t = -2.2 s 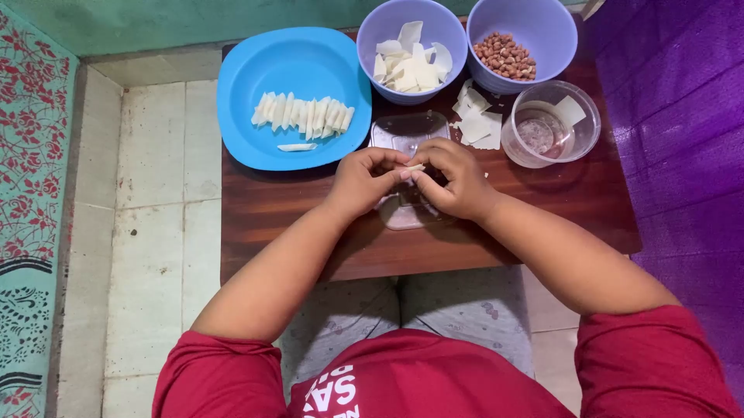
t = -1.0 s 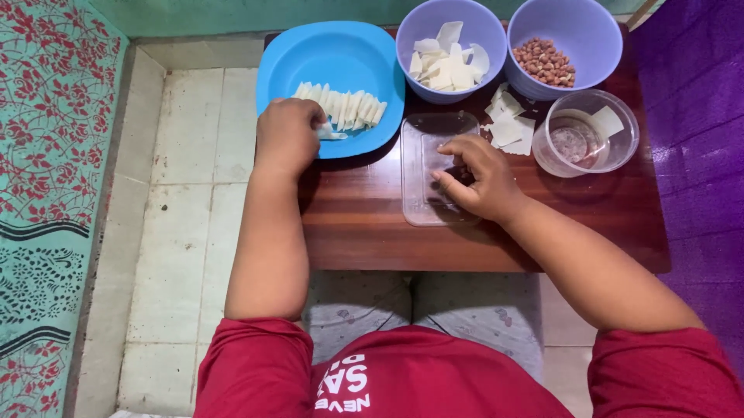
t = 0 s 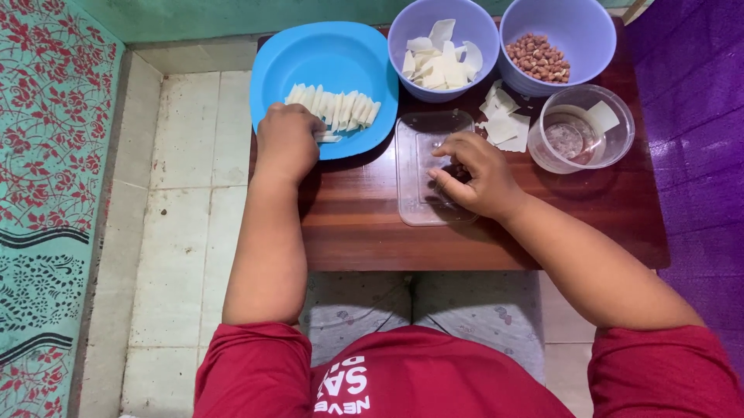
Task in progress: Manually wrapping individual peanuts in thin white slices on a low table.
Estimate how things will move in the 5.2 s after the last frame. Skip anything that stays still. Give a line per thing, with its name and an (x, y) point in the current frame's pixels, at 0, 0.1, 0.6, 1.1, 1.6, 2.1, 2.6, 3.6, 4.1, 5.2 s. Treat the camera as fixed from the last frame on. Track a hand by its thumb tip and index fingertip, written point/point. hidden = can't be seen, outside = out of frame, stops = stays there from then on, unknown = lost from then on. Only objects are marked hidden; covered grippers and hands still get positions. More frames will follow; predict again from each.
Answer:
left hand: (305, 137)/(320, 133) (305, 139)/(320, 136) (301, 133)/(316, 127) (368, 120)/(372, 111) (406, 150)/(410, 142) (412, 151)/(416, 151) (409, 147)/(412, 144) (389, 137)/(394, 127) (390, 137)/(393, 138) (407, 146)/(413, 133)
right hand: (429, 168)/(433, 153) (430, 168)/(433, 153) (431, 166)/(435, 150) (449, 149)/(449, 140) (462, 110)/(465, 94) (409, 84)/(412, 31) (422, 43)/(417, 40) (450, 143)/(445, 136) (427, 165)/(429, 155) (427, 161)/(433, 148)

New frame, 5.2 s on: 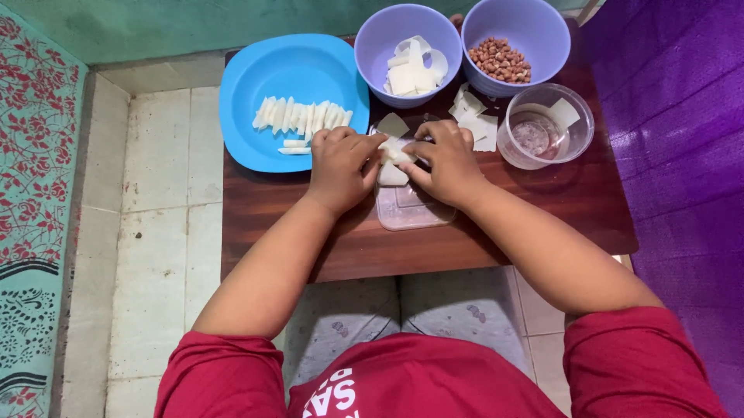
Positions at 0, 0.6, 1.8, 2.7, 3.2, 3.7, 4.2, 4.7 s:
thin white slice wrapper: (395, 152) (406, 158) (398, 156) (402, 172) (404, 159) (391, 149) (372, 134) (395, 156)
left hand: (382, 152)/(386, 139) (391, 159)/(397, 150) (394, 163)/(392, 153) (400, 169)/(392, 169) (395, 163)/(398, 157) (383, 147)/(384, 147) (360, 136)/(355, 133) (387, 162)/(392, 133)
right hand: (404, 166)/(408, 152) (408, 146)/(415, 155) (408, 148)/(409, 156) (406, 152)/(410, 159) (399, 160)/(407, 146) (406, 160)/(407, 163) (420, 155)/(425, 154) (410, 151)/(409, 134)

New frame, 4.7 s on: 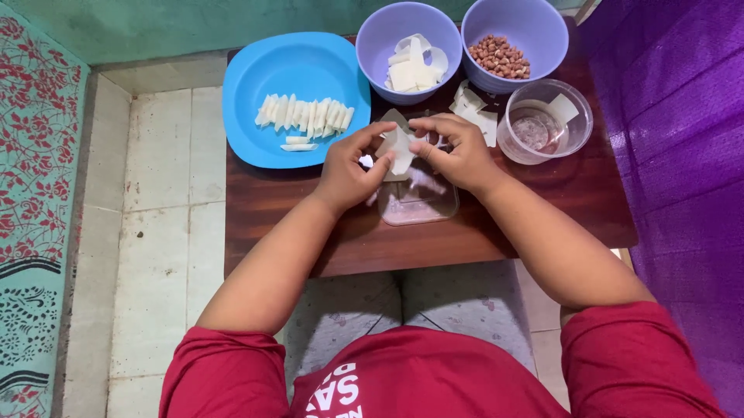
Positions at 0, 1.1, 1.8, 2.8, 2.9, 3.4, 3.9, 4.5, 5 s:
thin white slice wrapper: (396, 149) (399, 131) (398, 130) (397, 129) (398, 129) (397, 133) stops
left hand: (388, 155)/(393, 125) (387, 155)/(390, 122) (400, 164)/(402, 140) (399, 159)/(399, 138) (398, 160)/(400, 140) (392, 154)/(395, 136) (394, 160)/(392, 136) (393, 153)/(380, 113) (395, 157)/(383, 115)
right hand: (410, 144)/(410, 127) (443, 175)/(445, 172) (409, 160)/(407, 154) (402, 158)/(403, 156) stops

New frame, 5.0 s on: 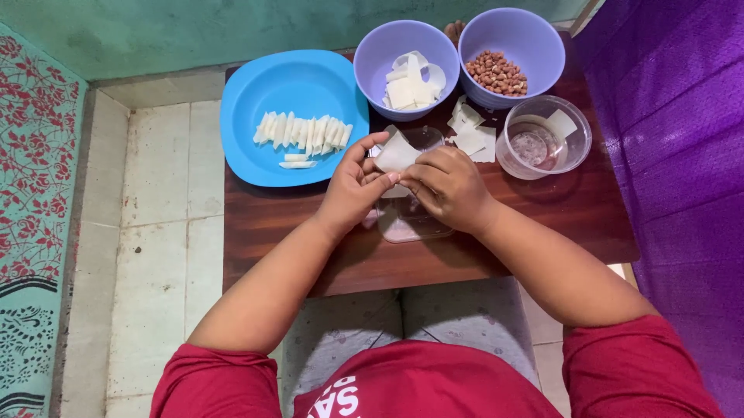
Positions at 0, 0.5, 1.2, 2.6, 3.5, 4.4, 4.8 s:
thin white slice wrapper: (395, 154) (398, 160) (400, 163) (395, 169) (393, 174) (393, 172) (390, 168)
left hand: (396, 177)/(384, 134) (395, 179)/(387, 139) (392, 171)/(396, 152) (401, 179)/(401, 161) (387, 165)/(391, 161) (404, 188)/(401, 162) (398, 177)/(399, 159)

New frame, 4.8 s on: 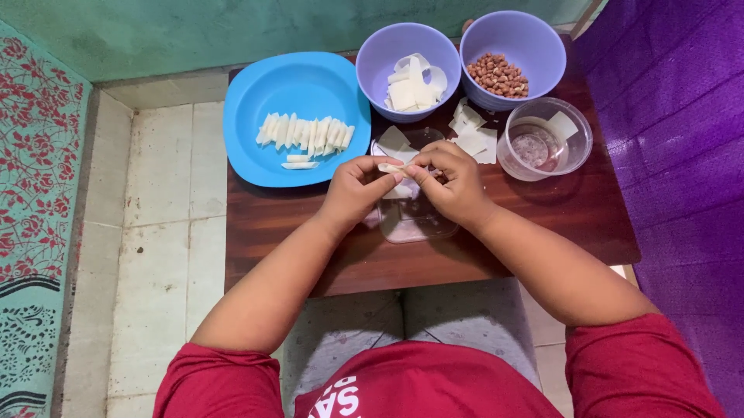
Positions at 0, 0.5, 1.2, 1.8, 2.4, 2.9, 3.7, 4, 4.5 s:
thin white slice wrapper: (392, 168) (392, 169) (399, 173) (396, 171) (408, 180) (400, 165) (397, 169) (321, 124) (320, 141)
left hand: (399, 176)/(401, 159) (403, 176)/(399, 163) (401, 174)/(397, 161) (399, 178)/(399, 166) (406, 184)/(411, 173) (398, 170)/(398, 162) (397, 167)/(395, 161) (320, 132)/(319, 128) (330, 138)/(327, 137)
right hand: (408, 166)/(411, 165) (402, 177)/(405, 173) (406, 175)/(402, 173) (409, 174)/(405, 180) (412, 180)/(412, 180) (407, 178)/(405, 174) (402, 176)/(400, 168) (405, 175)/(403, 165) (403, 176)/(402, 172)

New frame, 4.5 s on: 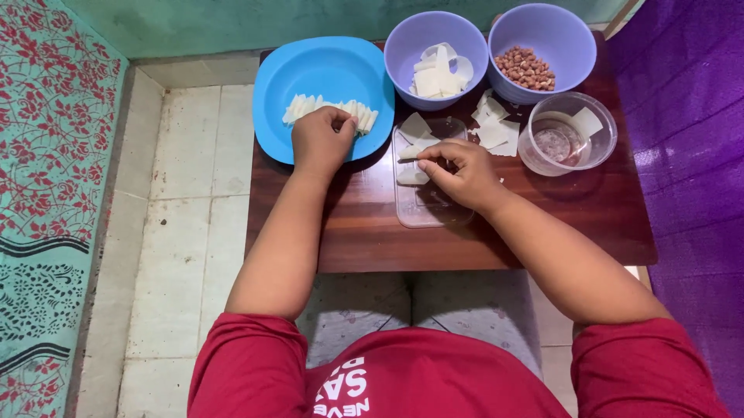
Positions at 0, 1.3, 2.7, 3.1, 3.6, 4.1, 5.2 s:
thin white slice: (412, 176) (425, 167) (431, 166) (432, 168) (428, 161) (428, 161) (424, 147)
left hand: (351, 120)/(349, 120) (429, 174)/(428, 148) (423, 167)/(422, 158) (421, 166)/(420, 162) (417, 160)/(414, 161) (415, 151)/(416, 150) (406, 144)/(407, 141)
right hand: (421, 160)/(420, 156) (428, 152)/(437, 168) (428, 153)/(427, 161) (424, 158)/(425, 165) (427, 153)/(428, 155) (441, 144)/(444, 143) (444, 158)/(448, 152)

